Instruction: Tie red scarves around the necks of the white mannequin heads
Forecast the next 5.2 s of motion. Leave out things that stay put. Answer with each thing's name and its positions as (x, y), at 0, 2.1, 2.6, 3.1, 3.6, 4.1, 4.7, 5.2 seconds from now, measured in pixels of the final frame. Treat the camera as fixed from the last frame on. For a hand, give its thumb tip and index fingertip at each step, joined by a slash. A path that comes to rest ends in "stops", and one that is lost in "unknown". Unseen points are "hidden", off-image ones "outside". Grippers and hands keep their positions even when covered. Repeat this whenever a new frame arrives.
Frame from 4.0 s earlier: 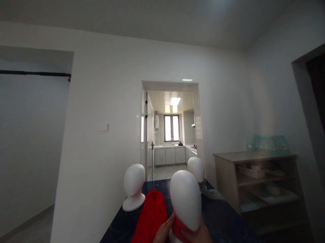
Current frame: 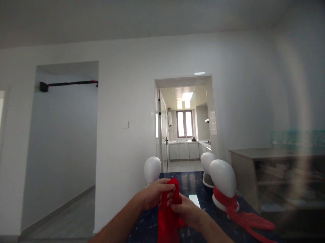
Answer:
white mannequin head: (153, 171) (176, 187) (183, 200) (182, 191) stops
deep red scarf: (169, 211) hidden (313, 188) (258, 196) (208, 189) (211, 179) (208, 169) (206, 212)
left hand: (176, 188)/(175, 194) (180, 205)/(172, 195) (190, 218)/(177, 204) (158, 197)/(154, 186) (200, 187)/(203, 189) (181, 153)/(178, 162) (164, 157)/(162, 162) (154, 206)/(159, 207)

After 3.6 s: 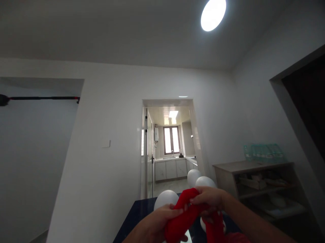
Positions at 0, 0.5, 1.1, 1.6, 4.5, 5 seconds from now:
deep red scarf: (192, 211) (196, 199) (195, 189) (196, 242) hidden hidden
left hand: (184, 209)/(188, 212) (167, 174)/(163, 184) (149, 180)/(148, 186) outside unknown
right hand: (191, 203)/(187, 210) (201, 204)/(199, 204) (187, 181)/(190, 184) (183, 216)/(184, 214) unknown

